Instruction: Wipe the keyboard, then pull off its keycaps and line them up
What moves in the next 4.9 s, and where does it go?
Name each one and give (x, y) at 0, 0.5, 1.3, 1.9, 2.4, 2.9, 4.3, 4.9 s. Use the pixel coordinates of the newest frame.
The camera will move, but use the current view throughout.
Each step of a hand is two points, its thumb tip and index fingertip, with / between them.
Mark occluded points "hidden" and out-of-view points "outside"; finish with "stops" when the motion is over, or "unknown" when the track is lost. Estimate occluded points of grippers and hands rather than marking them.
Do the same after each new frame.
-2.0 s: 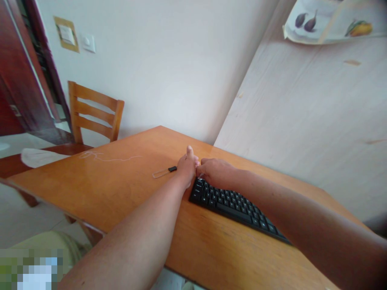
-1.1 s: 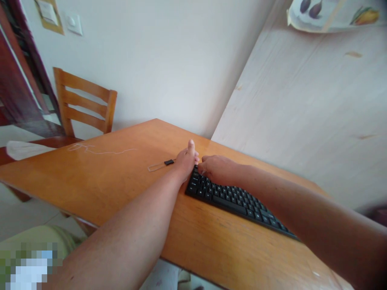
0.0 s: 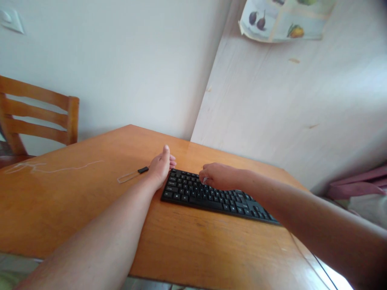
white cleaning wipe: (204, 180) (217, 182) (233, 185) (234, 196) (233, 193) (231, 194) (206, 182) (174, 180)
right hand: (208, 181)/(204, 184) (219, 183)/(216, 187) (237, 189)/(227, 188) (241, 201)/(219, 191) (240, 200)/(217, 188) (238, 199)/(218, 189) (206, 186)/(201, 184) (176, 184)/(174, 186)

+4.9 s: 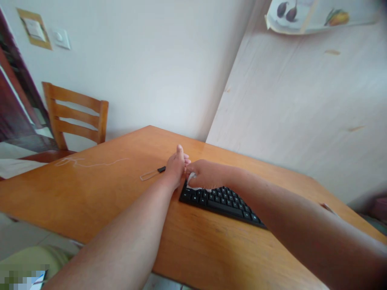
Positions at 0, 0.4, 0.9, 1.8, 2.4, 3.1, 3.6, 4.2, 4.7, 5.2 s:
white cleaning wipe: (192, 181) (192, 183) (191, 184) (208, 191) (230, 197) (240, 189) (236, 189) (235, 188) (234, 185) (228, 186)
left hand: (180, 146)/(188, 158) (178, 145)/(187, 157) (176, 144)/(186, 156) (177, 145)/(187, 156) (178, 144)/(187, 157) (205, 153)/(203, 160) (226, 181)/(223, 182) (224, 178)/(223, 182) (224, 175)/(222, 179) (223, 177)/(223, 178)
right hand: (195, 185)/(192, 187) (189, 184)/(190, 185) (193, 183)/(194, 189) (212, 194)/(208, 195) (235, 200)/(231, 202) (236, 179)/(232, 181) (236, 180)/(230, 181) (232, 183)/(226, 178) (235, 174)/(227, 181) (232, 181)/(226, 176)

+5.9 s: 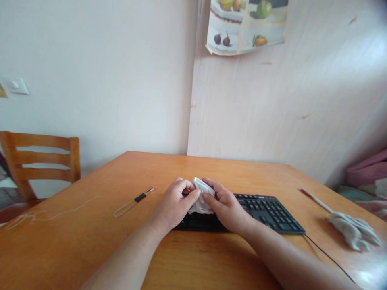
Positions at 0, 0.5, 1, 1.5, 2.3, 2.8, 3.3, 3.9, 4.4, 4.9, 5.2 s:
white cleaning wipe: (202, 198) (202, 197) (205, 200) (207, 198) (204, 201) (202, 202) (208, 200) (206, 210) (207, 209) stops
left hand: (198, 192)/(195, 195) (191, 189)/(191, 195) (194, 192)/(194, 197) (201, 195)/(196, 197) (199, 191)/(195, 195) (198, 189)/(196, 199) (199, 190)/(203, 194) (200, 191)/(196, 193) (201, 192)/(200, 194) stops
right hand: (204, 195)/(201, 182) (206, 195)/(201, 183) (207, 192)/(203, 186) (208, 191)/(206, 185) (205, 195)/(202, 192) (207, 200)/(198, 191) (206, 196)/(202, 188) (203, 201)/(204, 195) (206, 195)/(205, 196) (205, 197)/(204, 195) (207, 194)/(208, 194)

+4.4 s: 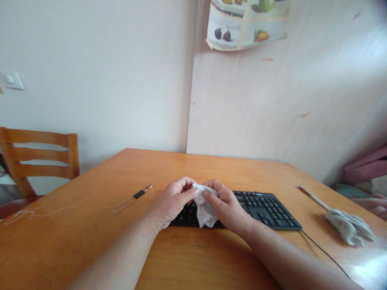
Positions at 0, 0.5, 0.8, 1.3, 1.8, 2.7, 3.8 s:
right hand: (205, 192)/(204, 192) (204, 193)/(203, 191) (206, 190)/(206, 191) (204, 194)/(203, 188) (209, 189)/(204, 187) (212, 183)/(213, 192) (207, 189)/(207, 191)

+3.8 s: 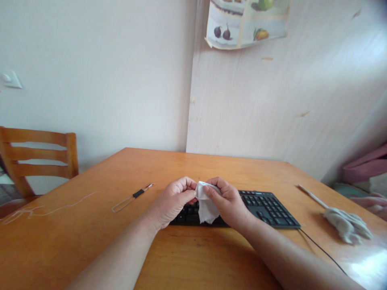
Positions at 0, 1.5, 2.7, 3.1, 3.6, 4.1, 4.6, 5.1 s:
white cleaning wipe: (206, 203) (208, 209) (208, 210) (207, 200) (209, 203) (208, 206) (207, 203) (194, 206)
left hand: (199, 192)/(199, 192) (202, 196)/(201, 193) (201, 196)/(199, 193) (201, 192)/(198, 190) (199, 195)/(198, 189) (199, 192)/(197, 193) (177, 172)/(177, 178) (172, 172)/(173, 179)
right hand: (206, 188)/(206, 190) (205, 194)/(204, 196) (204, 196)/(203, 195) (198, 205)/(200, 190) (204, 194)/(203, 195) (200, 198)/(200, 194) (201, 199)/(199, 196) (190, 204)/(188, 204)

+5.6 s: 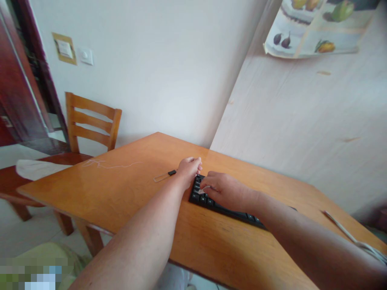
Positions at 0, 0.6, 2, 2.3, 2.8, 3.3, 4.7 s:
white cleaning wipe: (203, 191) (195, 192) (212, 198) (216, 199) (224, 202) (237, 206) (268, 213)
left hand: (203, 158)/(201, 165) (198, 155)/(199, 162) (202, 160)/(201, 165) (203, 161)/(202, 166) (205, 162)/(203, 167) (210, 163)/(206, 168) (212, 166)/(207, 171)
right hand: (207, 190)/(202, 193) (199, 188)/(196, 194) (215, 196)/(214, 200) (221, 199)/(218, 202) (229, 201)/(226, 204) (241, 204)/(236, 207) (273, 215)/(267, 217)

